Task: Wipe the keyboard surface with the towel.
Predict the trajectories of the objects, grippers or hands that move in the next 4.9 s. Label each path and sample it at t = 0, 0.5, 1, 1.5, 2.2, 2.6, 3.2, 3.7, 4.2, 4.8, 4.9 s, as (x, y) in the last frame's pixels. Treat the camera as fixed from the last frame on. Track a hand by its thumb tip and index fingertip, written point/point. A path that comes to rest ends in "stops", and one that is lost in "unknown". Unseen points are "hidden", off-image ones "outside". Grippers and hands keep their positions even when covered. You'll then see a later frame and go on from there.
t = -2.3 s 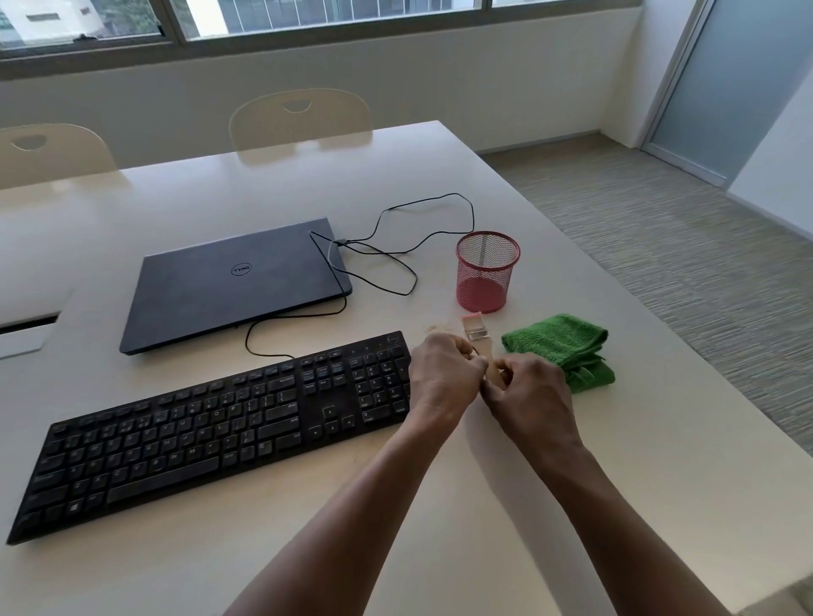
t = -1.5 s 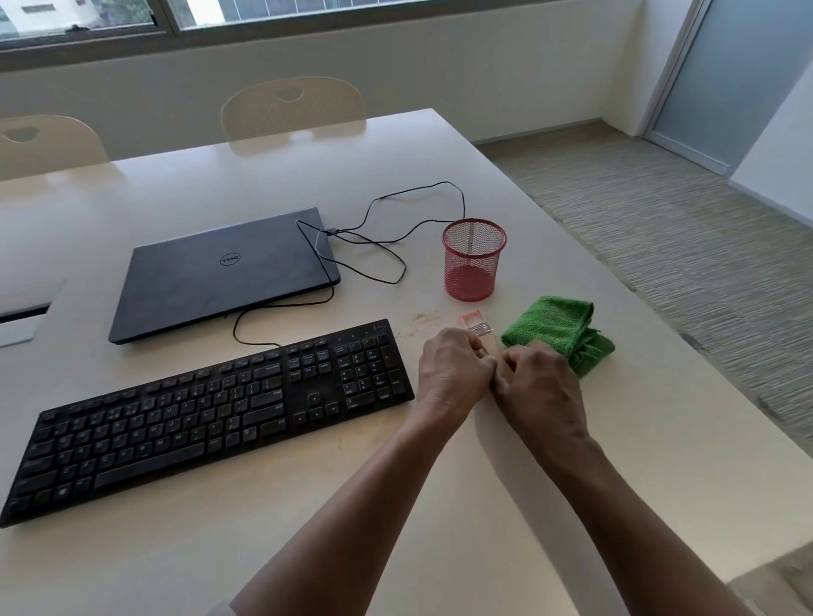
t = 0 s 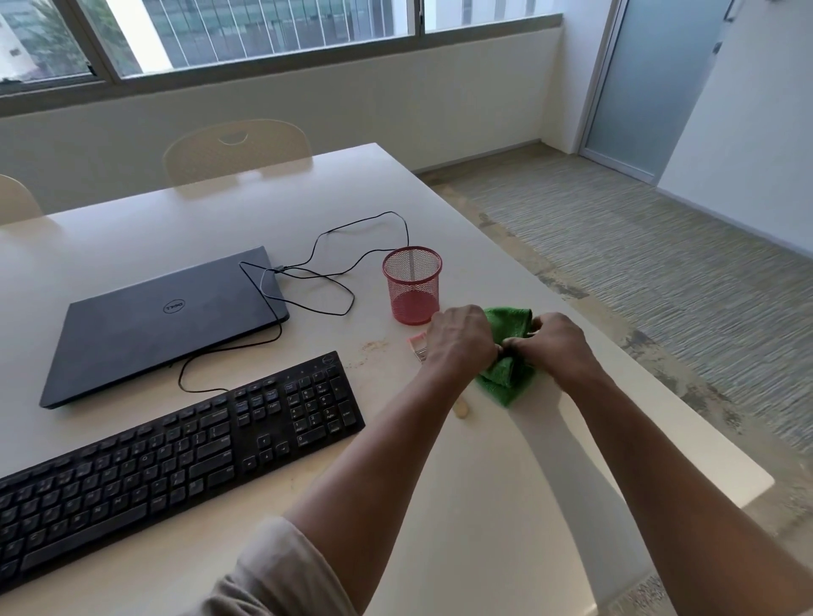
green towel: (507, 352) (499, 322) (327, 389) (75, 477) (11, 490) outside (8, 525) (40, 482) (50, 496) (72, 489) (81, 480)
left hand: (496, 342)/(474, 331) (495, 335)/(470, 314) (316, 412)/(306, 372) (69, 524)/(57, 459) outside outside outside outside outside outside outside
right hand: (505, 344)/(522, 344) (498, 310)/(511, 289) (298, 386)/(307, 352) (40, 479)/(49, 440) (20, 495)/outside (22, 534)/outside outside (26, 506)/(20, 455) (47, 506)/(32, 469) (81, 488)/(49, 470) (86, 475)/(54, 452)

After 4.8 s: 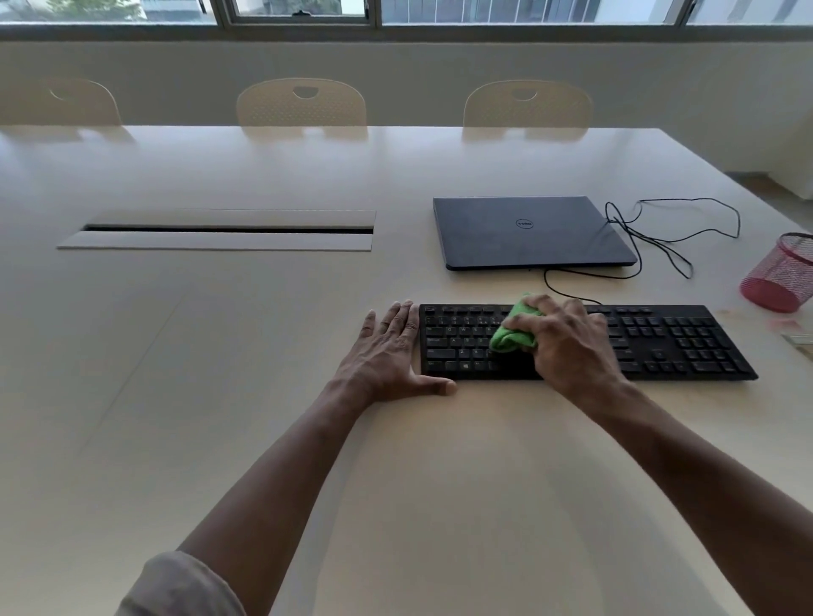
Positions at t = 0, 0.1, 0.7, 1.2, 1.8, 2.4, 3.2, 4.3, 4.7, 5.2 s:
green towel: (517, 330) (526, 326) (507, 324) (479, 296) (496, 283) (475, 318) (491, 330) (456, 341) (543, 319) (469, 345)
right hand: (531, 332)/(505, 311) (537, 324)/(513, 298) (508, 331)/(493, 311) (492, 309)/(479, 297) (504, 296)/(495, 287) (483, 314)/(470, 303) (510, 338)/(481, 321) (473, 334)/(455, 310) (558, 324)/(540, 297) (480, 361)/(455, 345)

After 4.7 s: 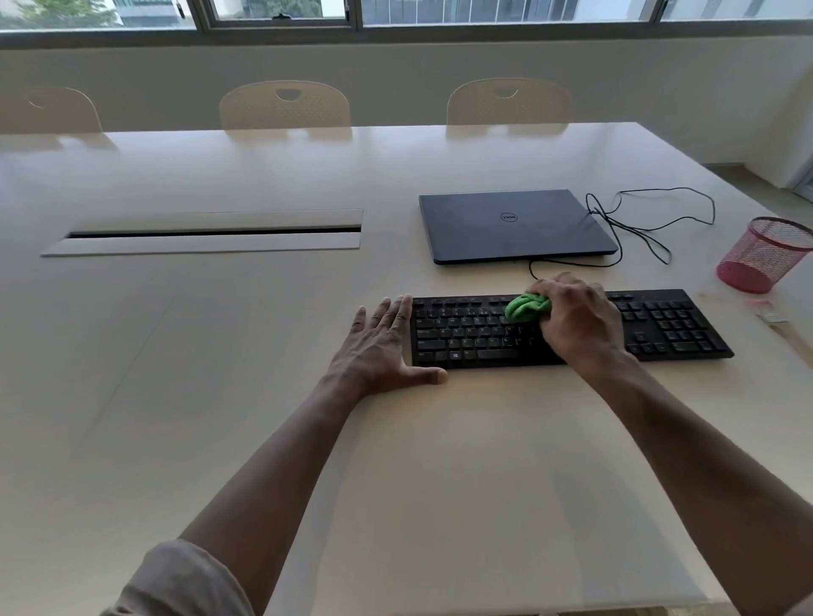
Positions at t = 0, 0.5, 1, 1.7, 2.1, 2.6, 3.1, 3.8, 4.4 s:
green towel: (528, 307) (458, 335) (452, 322) (466, 334) (476, 318) (535, 313) (486, 310) (479, 310) (495, 281)
left hand: (447, 375)/(406, 293) (447, 375)/(406, 293) (446, 374)/(405, 292) (446, 374)/(405, 293) (454, 368)/(406, 292) (483, 328)/(442, 285) (495, 330)/(456, 286) stops
right hand: (544, 311)/(525, 286) (469, 350)/(444, 335) (464, 347)/(441, 330) (482, 358)/(453, 342) (490, 328)/(467, 307) (555, 311)/(530, 291) (498, 317)/(478, 295) (492, 312)/(479, 286) (515, 277)/(496, 263)

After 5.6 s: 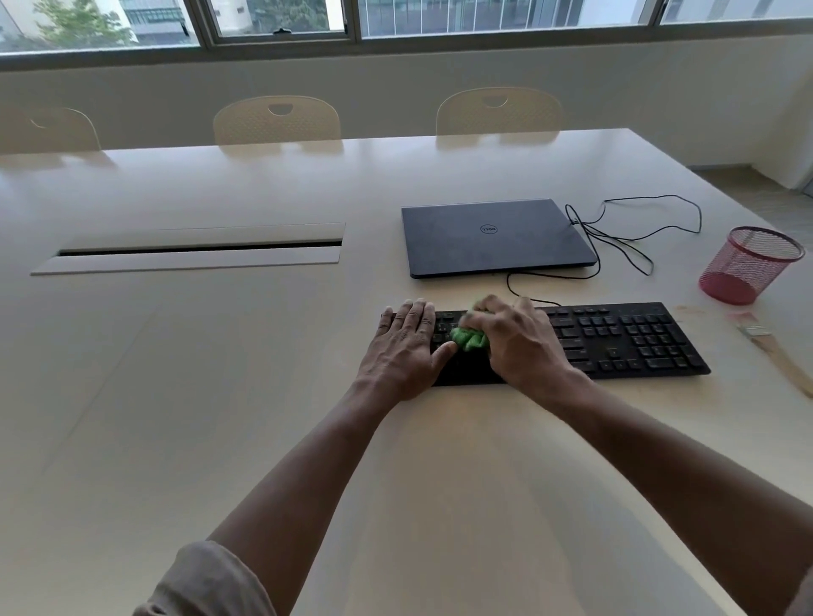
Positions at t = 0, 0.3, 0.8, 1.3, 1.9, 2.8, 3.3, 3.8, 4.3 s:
green towel: (471, 333) (523, 334) (508, 343) (469, 353) (480, 350) (540, 351) (540, 338) (603, 325) (564, 320)
left hand: (451, 341)/(427, 300) (449, 340)/(427, 300) (446, 339)/(427, 299) (446, 339)/(427, 300) (447, 339)/(426, 300) (456, 334)/(429, 298) (496, 330)/(467, 295) (509, 328)/(491, 294) (508, 328)/(491, 294)
right hand: (485, 331)/(463, 321) (545, 335)/(517, 317) (534, 338)/(513, 321) (489, 360)/(462, 339) (504, 364)/(476, 342) (565, 375)/(540, 346) (562, 351)/(536, 327) (625, 332)/(596, 305) (585, 317)/(561, 299)

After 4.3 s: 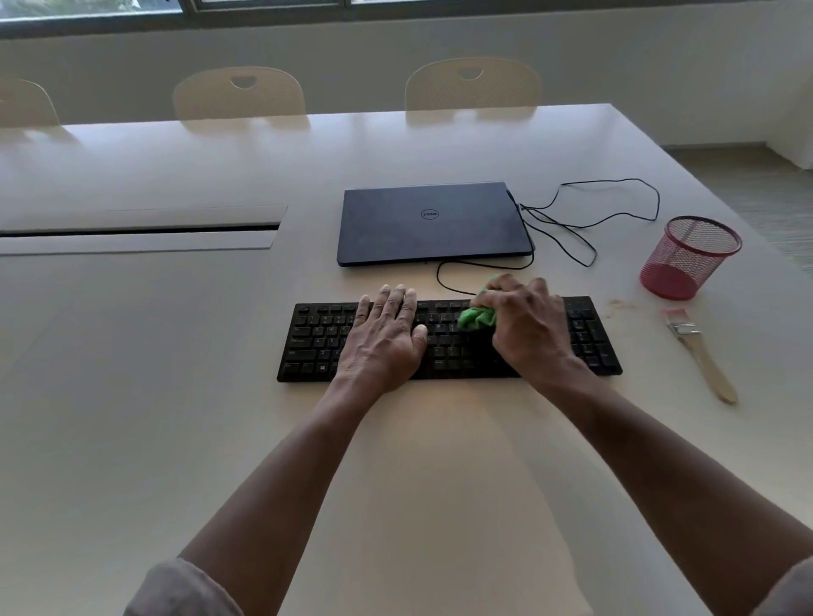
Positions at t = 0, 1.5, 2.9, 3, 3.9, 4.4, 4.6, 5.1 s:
green towel: (479, 315) (554, 321) (538, 356) (569, 348) (549, 333) (501, 304) (467, 323) (499, 301)
right hand: (500, 312)/(477, 292) (584, 337)/(554, 314) (573, 384)/(531, 358) (597, 373)/(558, 344) (565, 350)/(556, 307) (515, 312)/(509, 281) (488, 319)/(471, 295) (507, 315)/(515, 282)

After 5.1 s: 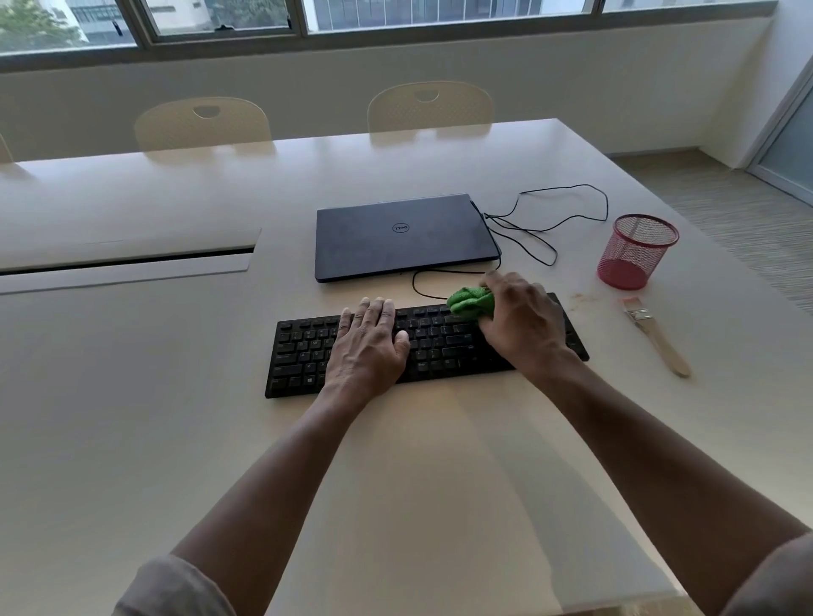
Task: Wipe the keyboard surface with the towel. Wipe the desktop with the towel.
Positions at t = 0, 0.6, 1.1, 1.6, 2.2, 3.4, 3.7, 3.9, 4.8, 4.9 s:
green towel: (473, 302) (482, 307) (506, 291) (485, 296) (508, 303) (571, 281) (563, 295) (537, 339) (437, 342) (436, 374)
black wired keyboard: (426, 343) (426, 343) (426, 343) (426, 343) (426, 343) (409, 330) (409, 284) (406, 274) (428, 246) (429, 243)
left hand: (402, 329)/(385, 295) (401, 329)/(385, 295) (401, 329)/(385, 297) (401, 329)/(385, 296) (402, 329)/(386, 296) (418, 369)/(412, 283) (413, 327)/(394, 249) (417, 312)/(402, 241) (438, 280)/(421, 220) (437, 276)/(420, 218)
right hand: (481, 315)/(485, 284) (486, 309)/(484, 282) (507, 300)/(506, 279) (483, 313)/(478, 281) (534, 311)/(510, 286) (568, 292)/(574, 267) (559, 307)/(555, 280) (550, 358)/(526, 322) (457, 367)/(427, 331) (466, 387)/(428, 348)

